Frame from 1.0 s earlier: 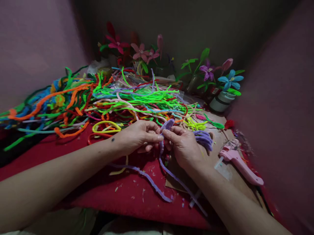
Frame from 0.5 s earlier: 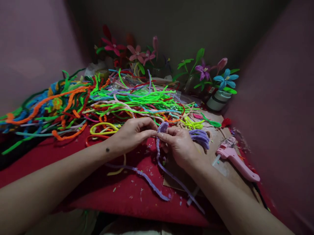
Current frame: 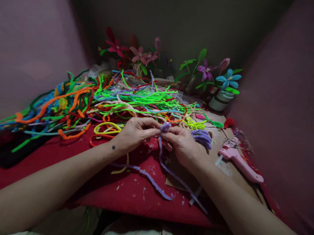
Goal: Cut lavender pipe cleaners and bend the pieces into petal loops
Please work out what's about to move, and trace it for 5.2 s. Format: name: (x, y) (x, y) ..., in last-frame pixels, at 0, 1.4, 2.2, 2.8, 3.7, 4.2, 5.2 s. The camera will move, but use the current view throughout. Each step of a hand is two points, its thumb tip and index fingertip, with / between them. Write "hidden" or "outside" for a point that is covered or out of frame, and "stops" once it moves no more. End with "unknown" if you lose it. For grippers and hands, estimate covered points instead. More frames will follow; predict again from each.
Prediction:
lavender pipe cleaner petal: (164, 130) (162, 133) (161, 132) (158, 139) (162, 132) (169, 126) (174, 124)
left hand: (162, 132)/(164, 132) (161, 133)/(162, 135) (162, 135)/(162, 134) (160, 130)/(159, 134) (159, 137)/(156, 141) (166, 133)/(165, 135) (161, 145)/(155, 149)
right hand: (161, 134)/(163, 140) (163, 136)/(163, 139) (159, 138)/(165, 144) (157, 141)/(166, 147) (161, 134)/(167, 142) (166, 127)/(168, 127) (171, 123)/(171, 125)

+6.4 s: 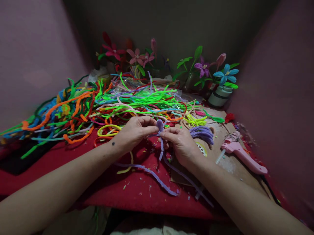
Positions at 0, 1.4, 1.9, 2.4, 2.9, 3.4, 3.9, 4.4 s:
lavender pipe cleaner petal: (160, 129) (159, 134) (158, 134) (158, 131) (158, 132) (158, 134) stops
left hand: (162, 129)/(160, 130) (156, 136)/(157, 139) (156, 137)/(153, 140) (160, 132)/(158, 137) (160, 129)/(159, 132) (161, 135)/(160, 136) (161, 130)/(159, 134) (160, 126)/(158, 131)
right hand: (161, 135)/(165, 140) (164, 138)/(164, 144) (159, 138)/(160, 141) (159, 137)/(160, 140) (157, 136)/(156, 139) (155, 140)/(157, 143) (157, 139)/(159, 145) (157, 139)/(163, 146)

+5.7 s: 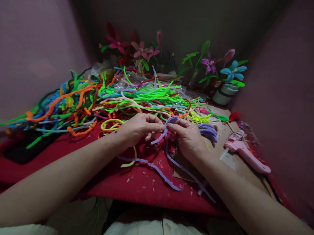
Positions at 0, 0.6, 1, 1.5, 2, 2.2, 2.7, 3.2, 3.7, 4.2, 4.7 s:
left hand: (167, 129)/(163, 131) (166, 133)/(162, 136) (166, 133)/(162, 136) (164, 133)/(162, 135) (166, 132)/(165, 134) (167, 131)/(164, 135) (166, 132)/(165, 132) (165, 133)/(165, 132) (166, 131)/(164, 136) (167, 131)/(162, 137) (167, 131)/(163, 133)
right hand: (167, 125)/(168, 125) (170, 122)/(172, 131) (172, 119)/(171, 128) (175, 117)/(170, 121) (168, 125)/(169, 131) (168, 124)/(167, 131) (166, 126)/(167, 132) (167, 126)/(169, 133) (167, 129)/(167, 135) (166, 130)/(168, 136) (168, 124)/(167, 128)

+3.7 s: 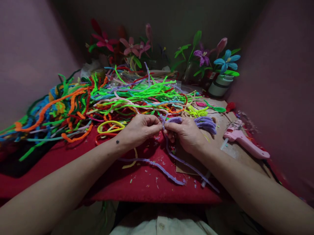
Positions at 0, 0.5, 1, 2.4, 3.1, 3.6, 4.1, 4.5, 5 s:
lavender pipe cleaner petal: (167, 121) (167, 121) (165, 121) (166, 122) (162, 124) (160, 126) (158, 130) (160, 128) (159, 123)
left hand: (165, 128)/(163, 133) (165, 128)/(161, 134) (165, 127)/(162, 130) (166, 127)/(161, 131) (163, 122)/(164, 122) (161, 119)/(159, 120) (158, 121)/(157, 124) (162, 122)/(159, 127) (163, 126)/(160, 128)
right hand: (165, 126)/(166, 132) (165, 126)/(167, 132) (166, 121)/(165, 125) (172, 111)/(174, 123) (159, 129)/(166, 136) (157, 132)/(164, 139) (156, 137)/(162, 144) (158, 133)/(161, 138) (160, 126)/(165, 133)

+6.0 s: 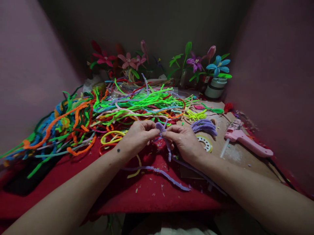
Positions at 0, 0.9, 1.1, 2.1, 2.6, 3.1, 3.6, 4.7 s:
right hand: (163, 134)/(166, 140) (163, 133)/(165, 137) (163, 135)/(165, 135) (164, 134)/(166, 131) (164, 133)/(167, 131) (167, 132)/(168, 129) (166, 134)/(169, 132) (166, 135)/(165, 138)

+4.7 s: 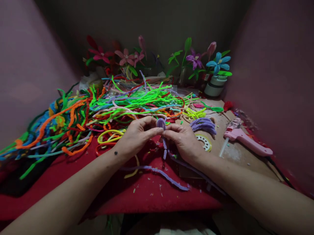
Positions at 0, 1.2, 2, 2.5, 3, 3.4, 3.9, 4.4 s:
lavender pipe cleaner petal: (161, 127) (159, 128) (159, 133) (158, 135) (158, 134) (158, 135) (160, 129) (161, 126)
left hand: (164, 130)/(162, 132) (165, 130)/(161, 132) (163, 128)/(159, 134) (163, 126)/(157, 133) (156, 116)/(158, 126) (160, 124)/(155, 132) (155, 117)/(153, 127) (161, 132)/(157, 136)
right hand: (164, 134)/(163, 137) (157, 135)/(158, 144) (156, 140)/(159, 147) (156, 140)/(163, 147) (157, 141)/(165, 148) (157, 141)/(161, 148) (159, 135)/(164, 141) (165, 132)/(166, 134)

